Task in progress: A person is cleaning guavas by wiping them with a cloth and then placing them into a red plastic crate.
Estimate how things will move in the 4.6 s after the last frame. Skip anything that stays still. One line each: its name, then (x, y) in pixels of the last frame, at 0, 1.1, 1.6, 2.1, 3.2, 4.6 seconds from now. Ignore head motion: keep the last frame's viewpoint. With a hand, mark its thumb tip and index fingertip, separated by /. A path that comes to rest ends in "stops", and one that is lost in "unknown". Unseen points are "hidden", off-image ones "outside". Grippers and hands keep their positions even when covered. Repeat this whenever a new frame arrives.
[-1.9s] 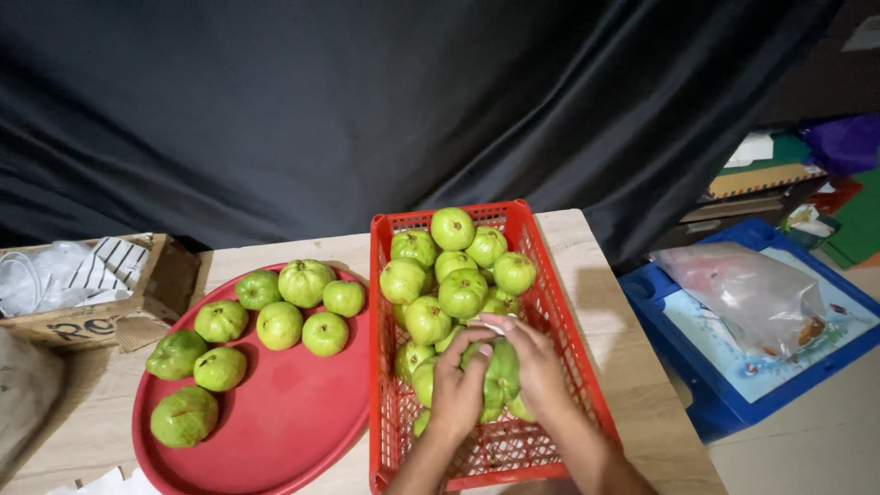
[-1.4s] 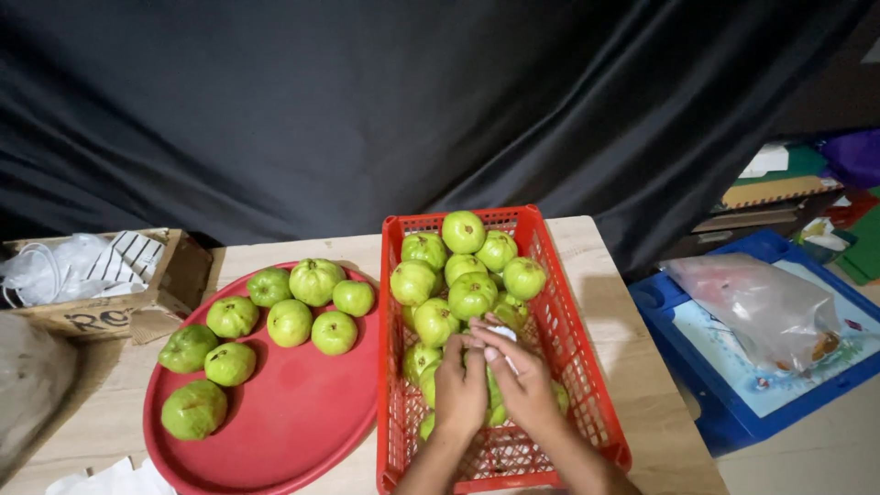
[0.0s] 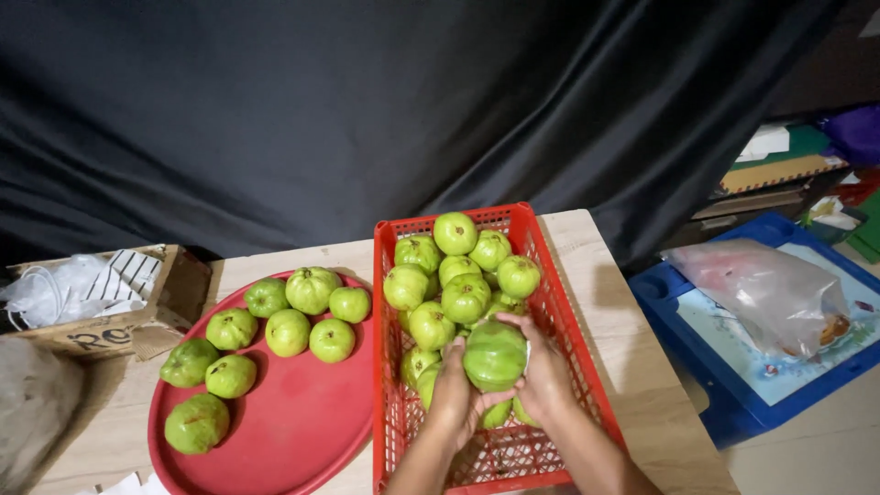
large dark green guava: (495, 356) (501, 379) (506, 384) (485, 354) (455, 395) (412, 465)
small white wiping tissue: (527, 355) (530, 345) (516, 337) (517, 364) (524, 365) (525, 374)
left hand: (462, 341)/(485, 341) (516, 372)/(502, 343) (531, 413)/(506, 341) (505, 359)/(471, 326) (496, 384)/(453, 350) (492, 435)/(472, 404)
right hand: (528, 318)/(499, 314) (519, 324)/(500, 311) (517, 328)/(500, 317) (526, 320)/(494, 320) (513, 331)/(502, 324) (509, 341)/(501, 332)

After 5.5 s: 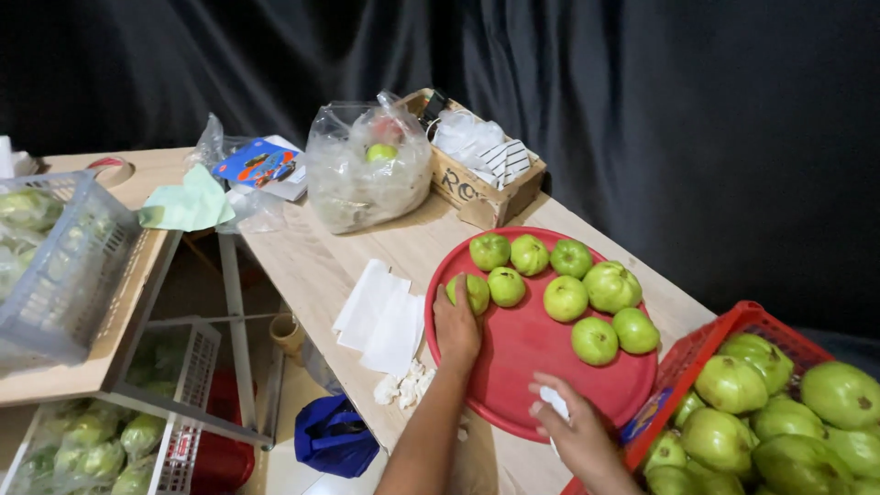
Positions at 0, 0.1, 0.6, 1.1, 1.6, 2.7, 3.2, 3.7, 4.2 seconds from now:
large scarred green guava: (467, 293) (469, 294) (560, 342) (767, 486) outside outside outside outside outside
small white wiping tissue: (554, 404) (558, 402) (607, 393) (810, 435) (723, 478) outside outside outside outside
left hand: (473, 309)/(461, 275) (470, 315)/(461, 275) (583, 375)/(541, 306) outside/(748, 424) outside outside outside outside/(733, 490) outside
right hand: (535, 405)/(532, 375) (540, 401)/(538, 373) (582, 393)/(600, 354) (798, 440)/(802, 397) (726, 474)/(709, 446) outside/(755, 490) (758, 489)/(732, 477) outside/(730, 468) outside/(761, 482)

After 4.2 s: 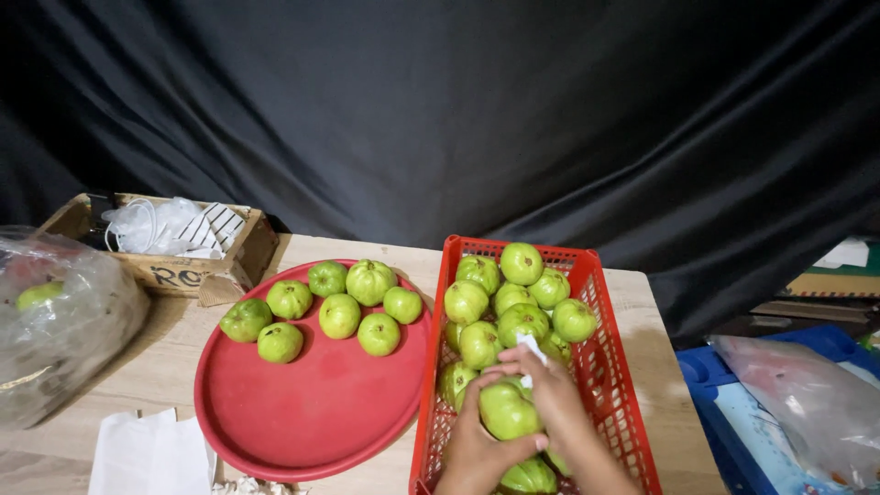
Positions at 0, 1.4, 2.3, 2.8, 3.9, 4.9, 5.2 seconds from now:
large scarred green guava: (510, 411) (526, 423) (528, 417) (517, 422) (522, 424) (521, 422) (511, 411)
small white wiping tissue: (531, 352) (510, 360) (532, 347) (492, 394) (525, 395) (520, 377) (533, 372)
left hand: (545, 441)/(505, 379) (549, 462)/(511, 375) (557, 463)/(509, 368) (540, 447)/(510, 377) (551, 462)/(505, 365) (549, 457)/(514, 371) (543, 438)/(508, 372)
right hand: (519, 346)/(495, 362) (506, 367)/(498, 349) (522, 349)/(501, 352) (504, 382)/(484, 354) (529, 379)/(512, 374) (512, 372)/(498, 351) (529, 371)/(510, 356)

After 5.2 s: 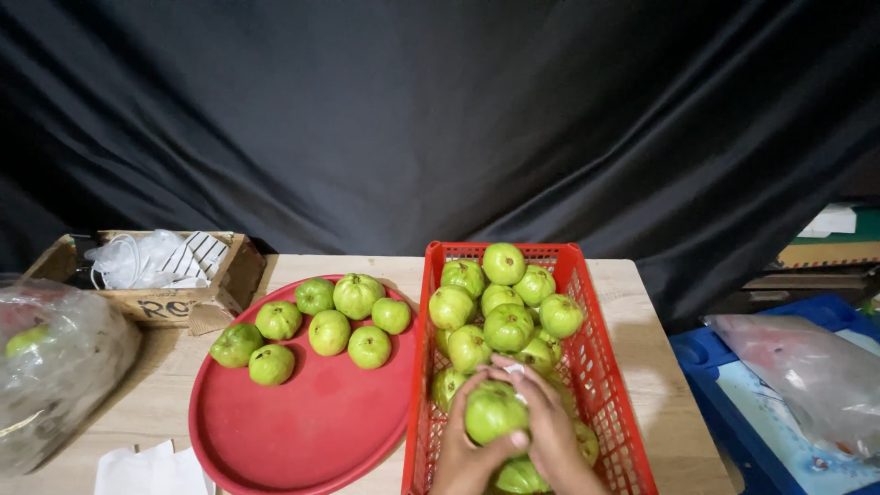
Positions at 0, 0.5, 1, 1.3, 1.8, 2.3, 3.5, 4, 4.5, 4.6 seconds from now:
large scarred green guava: (496, 414) (492, 421) (483, 425) (480, 428) (492, 432) (509, 445) (464, 427) (483, 410) stops
small white wiping tissue: (516, 373) (480, 383) (477, 390) (466, 410) (485, 389) (493, 397) (488, 434) (487, 373) (477, 360) (475, 357)
left hand: (528, 439)/(492, 375) (461, 385)/(500, 389) (445, 392)/(489, 395) (447, 394)/(483, 399) (458, 393)/(484, 390) (490, 418)/(493, 411) (430, 403)/(462, 390) (455, 392)/(490, 382) (444, 395)/(474, 375) (451, 392)/(478, 381)
right hand: (511, 373)/(493, 359) (481, 390)/(465, 374) (478, 399)/(466, 376) (471, 412)/(452, 395) (489, 390)/(470, 382) (494, 386)/(473, 389) (490, 436)/(473, 402) (493, 371)/(472, 371) (476, 386)/(463, 365) (474, 382)/(460, 366)

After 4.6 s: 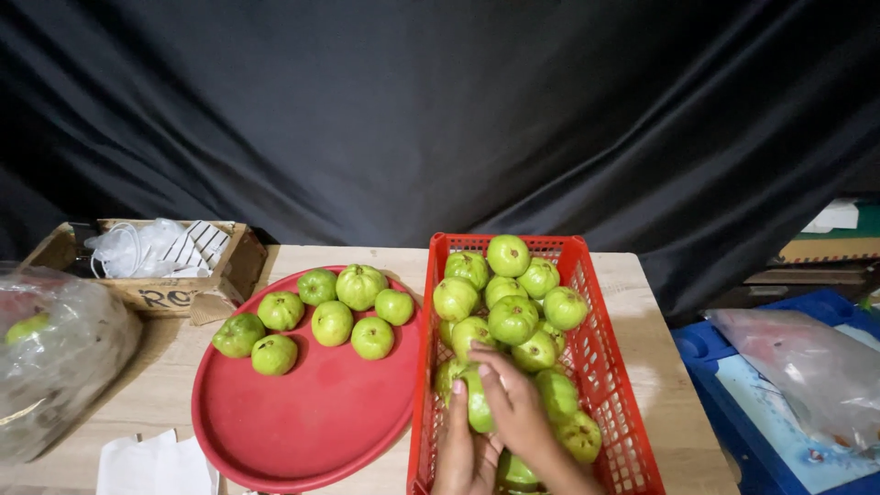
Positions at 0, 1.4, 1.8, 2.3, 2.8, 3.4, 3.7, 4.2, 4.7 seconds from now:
large scarred green guava: (484, 399) (488, 428) (507, 442) (463, 408) (487, 403) (495, 408) (520, 411) (500, 421) (509, 417)
small white wiping tissue: (480, 348) (490, 406) (510, 393) (498, 432) (532, 390) (504, 366) (534, 374) (528, 379) (565, 403)
left hand: (457, 382)/(482, 371) (469, 393)/(485, 385) (497, 414)/(503, 396) (479, 415)/(438, 392) (455, 385)/(491, 371) (496, 406)/(487, 373) (532, 429)/(481, 361) (491, 402)/(482, 375) (500, 410)/(494, 387)
right hand: (479, 373)/(465, 357) (469, 397)/(469, 355) (490, 381)/(470, 371) (485, 428)/(479, 384) (499, 372)/(482, 356) (512, 352)/(483, 346) (541, 359)/(512, 352) (494, 398)/(485, 356) (548, 398)/(528, 368)

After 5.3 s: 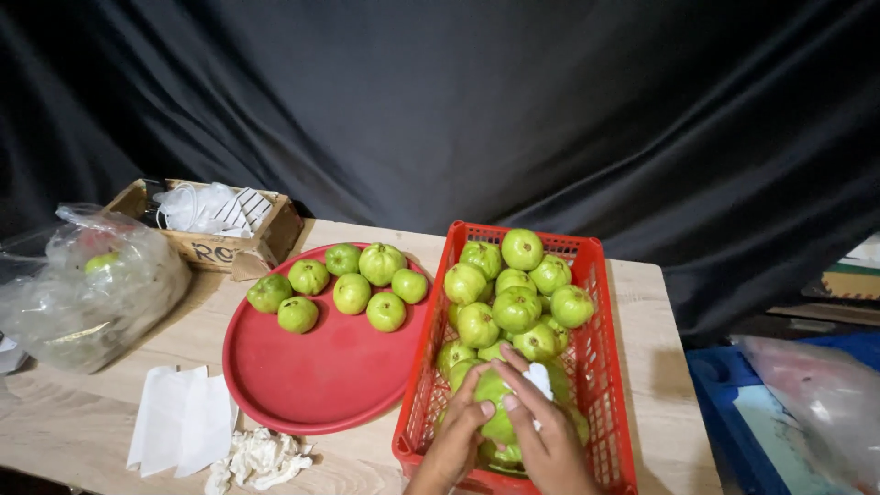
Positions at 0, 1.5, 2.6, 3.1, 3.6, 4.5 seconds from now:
large scarred green guava: (499, 404) (463, 391) (450, 418) (433, 421) (433, 421) hidden
small white wiping tissue: (539, 381) (539, 439) (546, 430) (496, 442) (384, 438) (230, 433)
left hand: (499, 406)/(505, 365) (481, 411)/(442, 362) (469, 441)/(441, 402) (484, 452)/(477, 424) (243, 456)/(256, 448) (207, 452)/(226, 432)
right hand: (513, 394)/(498, 354) (515, 467)/(519, 470) (532, 453)/(515, 433) (511, 451)/(497, 418) (305, 479)/(306, 440) (245, 456)/(229, 440)

